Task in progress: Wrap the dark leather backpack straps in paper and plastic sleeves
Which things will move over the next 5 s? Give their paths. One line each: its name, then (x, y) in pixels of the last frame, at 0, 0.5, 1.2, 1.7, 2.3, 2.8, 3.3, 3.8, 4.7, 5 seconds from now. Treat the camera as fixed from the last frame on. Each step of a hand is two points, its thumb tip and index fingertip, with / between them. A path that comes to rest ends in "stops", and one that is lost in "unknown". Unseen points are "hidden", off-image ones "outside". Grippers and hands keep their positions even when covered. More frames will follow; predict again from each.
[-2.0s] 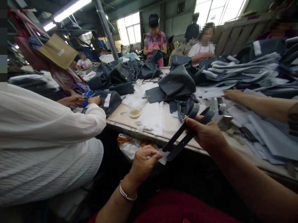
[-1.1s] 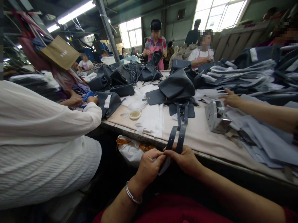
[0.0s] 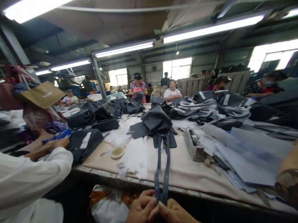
dark leather backpack with long straps: (164, 138) (163, 140) (164, 138) (164, 140) (162, 145) (164, 142) (159, 151) (158, 150) (161, 148) (163, 145)
translucent plastic sleeve: hidden hidden (177, 215) (177, 222) outside outside outside outside outside (166, 219)
translucent plastic sleeve: hidden hidden (145, 155) (154, 175) (149, 180) (141, 200) outside outside outside outside
left hand: (156, 198)/(160, 207) (158, 213)/outside (144, 171)/(144, 175) (161, 213)/(165, 215) (149, 206)/(157, 203) unknown
right hand: (161, 201)/outside (155, 209)/(152, 214) (174, 188)/(172, 191) (171, 216)/(163, 213) (162, 212)/(157, 209) (162, 193)/(159, 193) (167, 185)/(166, 181) (158, 176)/(156, 177) (153, 194)/(151, 196) (160, 175)/(155, 178)

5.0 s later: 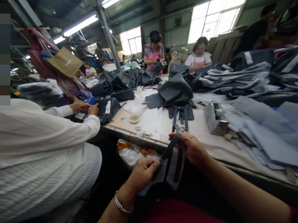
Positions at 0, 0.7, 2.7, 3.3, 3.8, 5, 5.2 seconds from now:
dark leather backpack with long straps: (181, 111) (182, 112) hidden (176, 91) (177, 80) (180, 82) (180, 82)
dark leather backpack with open flap: (173, 90) (173, 90) (173, 90) (165, 73) (159, 81) stops
translucent plastic sleeve: (176, 167) (169, 173) hidden hidden hidden (179, 100) (179, 99)
translucent plastic sleeve: (157, 175) (160, 180) hidden hidden hidden (174, 97) (174, 90)
left hand: (161, 163)/(156, 174) (169, 156)/(172, 161) unknown
right hand: (175, 137)/(168, 139) (171, 146)/(163, 145) (185, 87)/(184, 91) (172, 66)/(170, 67) (180, 98)/(177, 104) (177, 83)/(174, 84) (175, 84)/(172, 85)

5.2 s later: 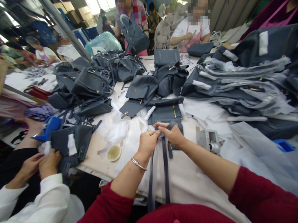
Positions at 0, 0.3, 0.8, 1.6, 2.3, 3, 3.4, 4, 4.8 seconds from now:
translucent plastic sleeve: (166, 173) (166, 174) (166, 184) (161, 185) (159, 185) (160, 188) (160, 185) (158, 177) (160, 164)
translucent plastic sleeve: (159, 136) (159, 136) (161, 146) (160, 140) (162, 147) (165, 153) (163, 148) (161, 141) (161, 142)
left hand: (161, 133)/(162, 135) (164, 135)/(161, 134) (160, 144)/(164, 147) (160, 139)/(162, 144) (160, 145)/(162, 153) (164, 151)/(168, 160) (164, 146)/(166, 155) (161, 138)/(163, 146) (164, 128)/(163, 130)
right hand: (160, 127)/(156, 124) (160, 130)/(159, 126) (159, 120)/(159, 116) (160, 122)/(155, 124) (162, 128)/(159, 131) (164, 130)/(162, 131) (164, 132)/(162, 132) (165, 124)/(160, 126) (167, 125)/(165, 127)

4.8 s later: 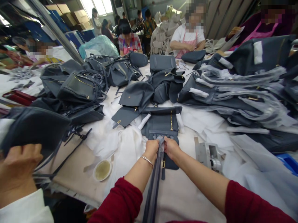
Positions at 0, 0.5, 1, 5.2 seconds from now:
dark leather backpack with long straps: (162, 127) (166, 138) (165, 141) (213, 80)
translucent plastic sleeve: (156, 186) (155, 192) (164, 199) (227, 80)
translucent plastic sleeve: (157, 158) (157, 163) (165, 161) (225, 68)
dark leather backpack with paper-wrapped zipper: (33, 133) (33, 133) (33, 133) (175, 126)
left hand: (161, 141)/(160, 143) (161, 129)/(163, 133) (167, 179)/(171, 171) (142, 153)/(138, 134)
right hand: (163, 137)/(161, 139) (154, 163)/(155, 162) (164, 148)/(165, 153) (203, 98)/(201, 99)

